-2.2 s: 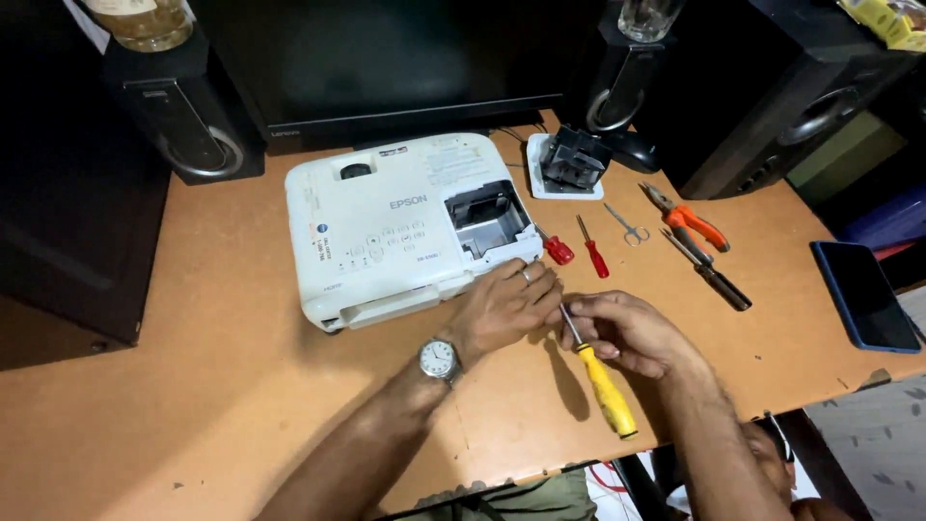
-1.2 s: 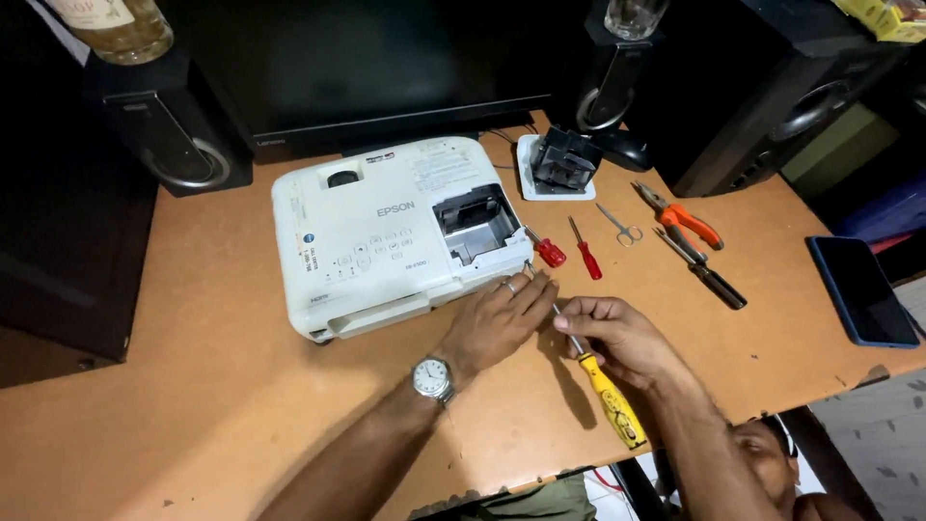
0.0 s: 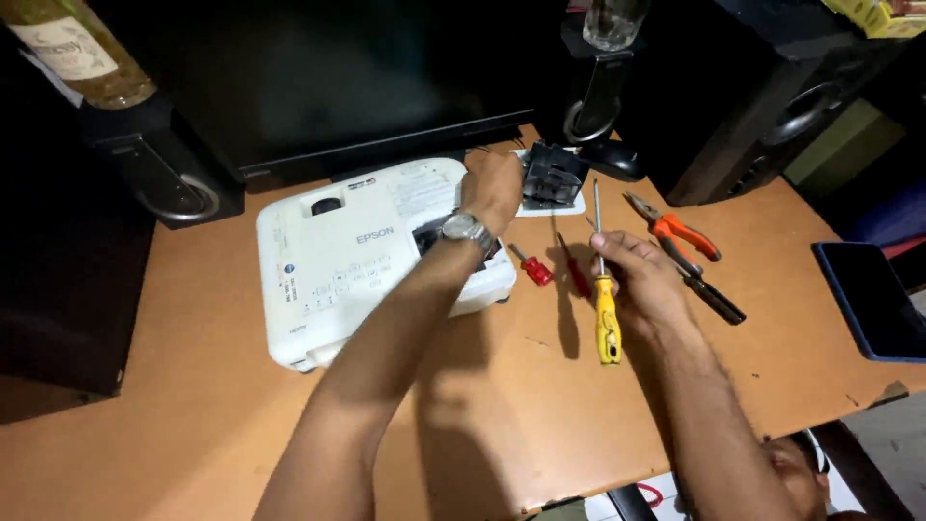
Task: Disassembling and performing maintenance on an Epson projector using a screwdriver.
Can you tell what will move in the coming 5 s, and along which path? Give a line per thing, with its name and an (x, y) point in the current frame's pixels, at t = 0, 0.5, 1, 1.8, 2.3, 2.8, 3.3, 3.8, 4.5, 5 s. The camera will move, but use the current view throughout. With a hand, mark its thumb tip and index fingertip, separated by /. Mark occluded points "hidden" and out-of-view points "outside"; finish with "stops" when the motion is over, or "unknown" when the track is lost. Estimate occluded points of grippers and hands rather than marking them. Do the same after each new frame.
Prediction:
yellow-handled screwdriver: (603, 289) (606, 295) (529, 390) (482, 422) (494, 416) (481, 423) (488, 418) (475, 425) stops
left hand: (508, 182)/(512, 184) (511, 178)/(515, 174) (431, 275)/(445, 267) (436, 318)/(424, 289) (437, 324)/(432, 293) (433, 334)/(452, 311) (428, 315)/(427, 275) (428, 324)/(435, 279) (445, 313)/(422, 286) (447, 311)/(434, 286)
right hand: (596, 238)/(594, 245) (596, 245)/(596, 251) (512, 329)/(503, 343) (458, 376)/(447, 378) (470, 365)/(453, 367) (482, 420)/(456, 423) (488, 413)/(467, 419) (456, 418)/(475, 434) (473, 398)/(437, 394) (476, 408)/(448, 382)

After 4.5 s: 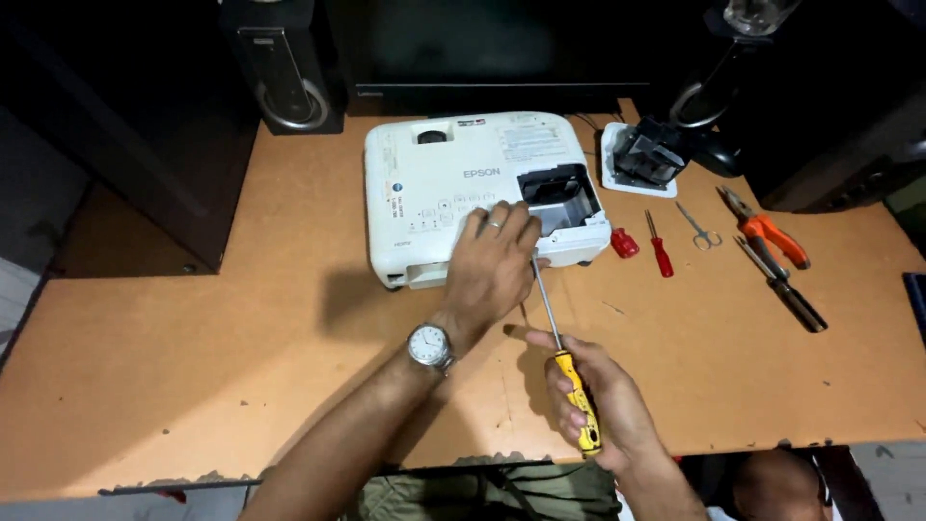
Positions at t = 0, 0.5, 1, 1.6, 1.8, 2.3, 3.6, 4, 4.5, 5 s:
yellow-handled screwdriver: (566, 362) (563, 359) (568, 358) (567, 371) (560, 370) (561, 364) (569, 369) (584, 378) (654, 328) (705, 252)
left hand: (547, 256)/(536, 225) (543, 258)/(535, 231) (546, 264)/(537, 228) (543, 294)/(571, 275) (540, 299)/(566, 285) (546, 296)/(551, 276) (538, 297)/(548, 274) (545, 279)/(556, 261) (575, 229)/(590, 220) (611, 143)/(617, 140)
right hand: (566, 339)/(523, 332) (568, 348)/(537, 322) (563, 345)/(542, 326) (531, 355)/(563, 359) (526, 346)/(546, 351) (547, 316)/(541, 317) (539, 308)/(545, 317) (550, 320)/(561, 328) (627, 265)/(633, 276) (717, 193)/(715, 208)

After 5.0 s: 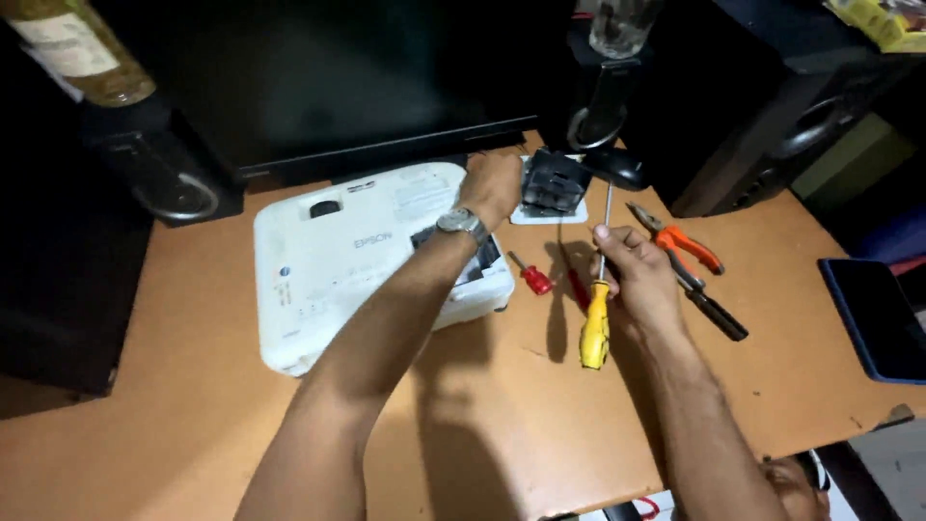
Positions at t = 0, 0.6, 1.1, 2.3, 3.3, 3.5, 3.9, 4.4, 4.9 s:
yellow-handled screwdriver: (600, 287) (594, 296) (563, 366) (432, 258) (430, 265) (431, 265) (426, 239) (285, 197) (177, 148)
narrow white plastic filter cover: (260, 255) (260, 255) (260, 255) (261, 254) (262, 241) (255, 229) (235, 282) (244, 273) hidden
left hand: (509, 181)/(516, 176) (511, 178)/(519, 165) (461, 312)/(475, 306) (239, 256)/(233, 273) (275, 243)/(270, 251) (263, 237)/(259, 242) (225, 281)/(211, 289) (199, 276)/(200, 279) (231, 203)/(235, 185)
right hand: (599, 227)/(602, 240) (591, 235)/(591, 248) (507, 328)/(507, 331) (446, 284)/(438, 252) (442, 293)/(436, 255) (444, 291)/(437, 254) (457, 280)/(435, 227) (323, 205)/(316, 184) (168, 132)/(158, 69)

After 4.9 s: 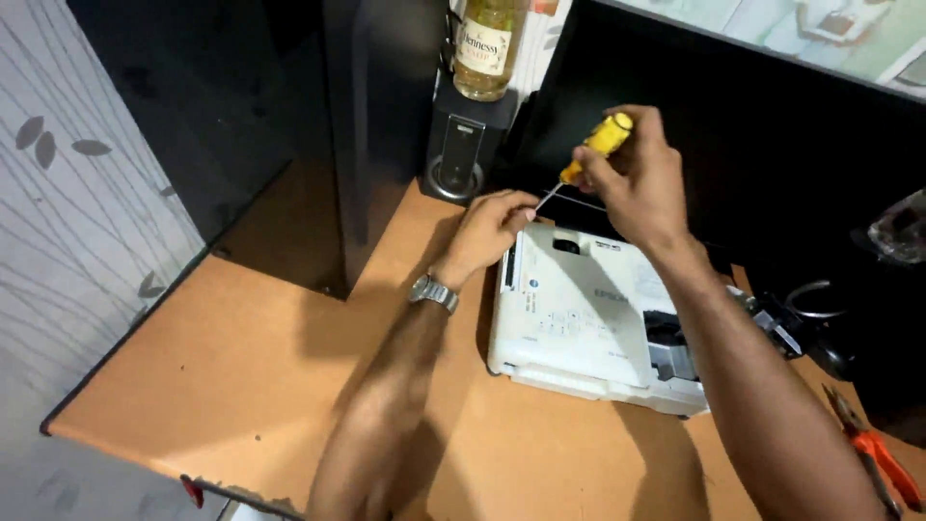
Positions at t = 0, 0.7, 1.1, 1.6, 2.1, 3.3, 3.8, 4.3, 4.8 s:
yellow-handled screwdriver: (576, 166) (545, 162) (542, 165) (536, 166) (534, 157) (546, 160) (556, 152) (547, 162) (555, 152)
left hand: (531, 212)/(542, 201) (521, 215)/(529, 209) (522, 213)/(521, 212) (520, 213)/(516, 212) (522, 208)/(523, 204) (519, 212)/(523, 205) stops
right hand: (584, 154)/(612, 112) (547, 150)/(556, 105) (537, 128)/(551, 121) (550, 146)/(533, 152) (520, 163)/(542, 108) (528, 189)/(526, 161) (538, 178)/(540, 152) (533, 188)/(532, 162) (536, 177)/(540, 152)

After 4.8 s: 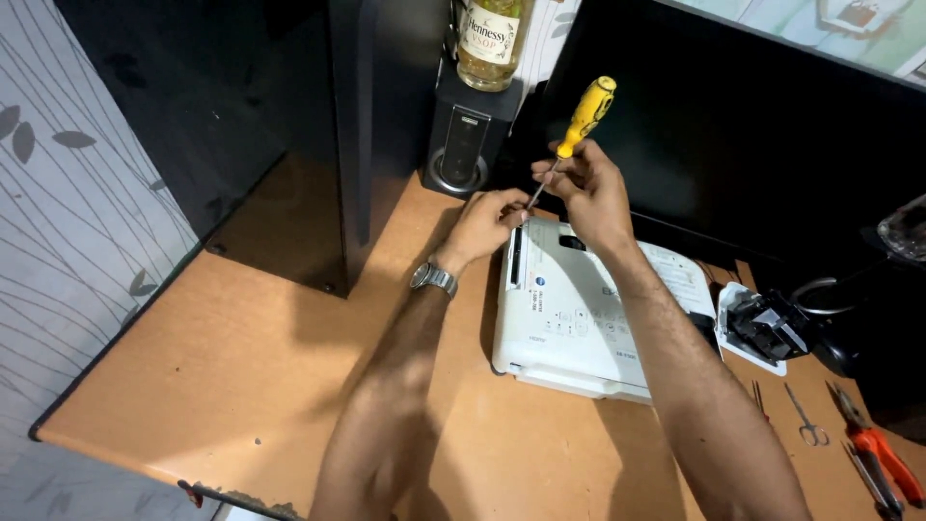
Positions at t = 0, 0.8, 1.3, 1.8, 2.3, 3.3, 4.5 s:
yellow-handled screwdriver: (566, 148) (626, 149) (578, 228) (566, 227) (562, 226) (551, 222) (552, 232)
left hand: (527, 215)/(537, 203) (513, 216)/(527, 210) (517, 227)/(525, 216) (525, 275)/(533, 273) (522, 270)/(527, 273) (520, 271)/(524, 274) (518, 273)/(519, 275)
right hand: (546, 174)/(550, 147) (618, 145)/(722, 73) (574, 229)/(635, 147) (561, 226)/(607, 150) (551, 224)/(601, 148) (543, 221)/(579, 144) (548, 191)/(570, 160)

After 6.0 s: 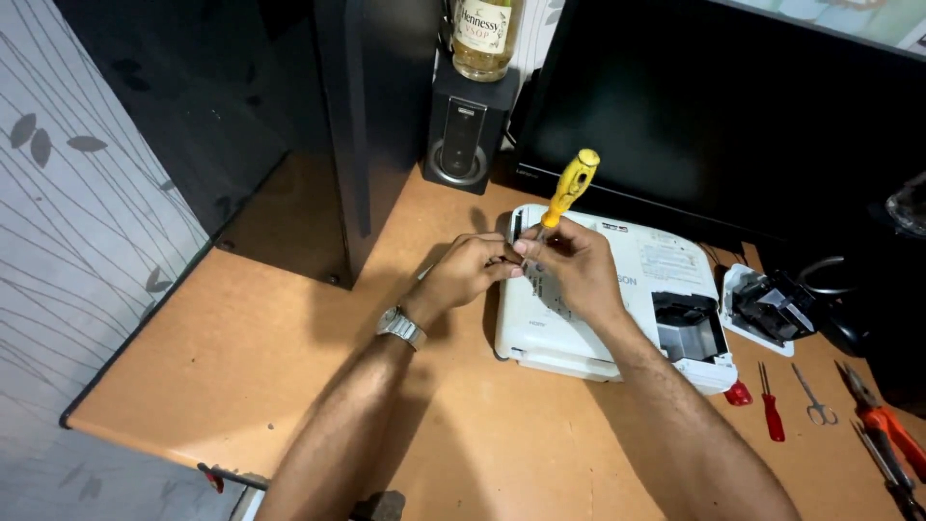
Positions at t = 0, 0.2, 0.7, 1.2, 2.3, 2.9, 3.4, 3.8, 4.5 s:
yellow-handled screwdriver: (551, 219) (550, 209) (547, 207) (571, 189) (552, 208) (559, 204) (564, 199) (554, 207) (561, 204)
right hand: (522, 247)/(523, 235) (524, 239)/(515, 224) (521, 239)/(520, 224) (549, 223)/(539, 207) (534, 240)/(525, 215) (537, 235)/(529, 210) (543, 231)/(535, 205) (534, 238)/(525, 215) (538, 237)/(528, 211)

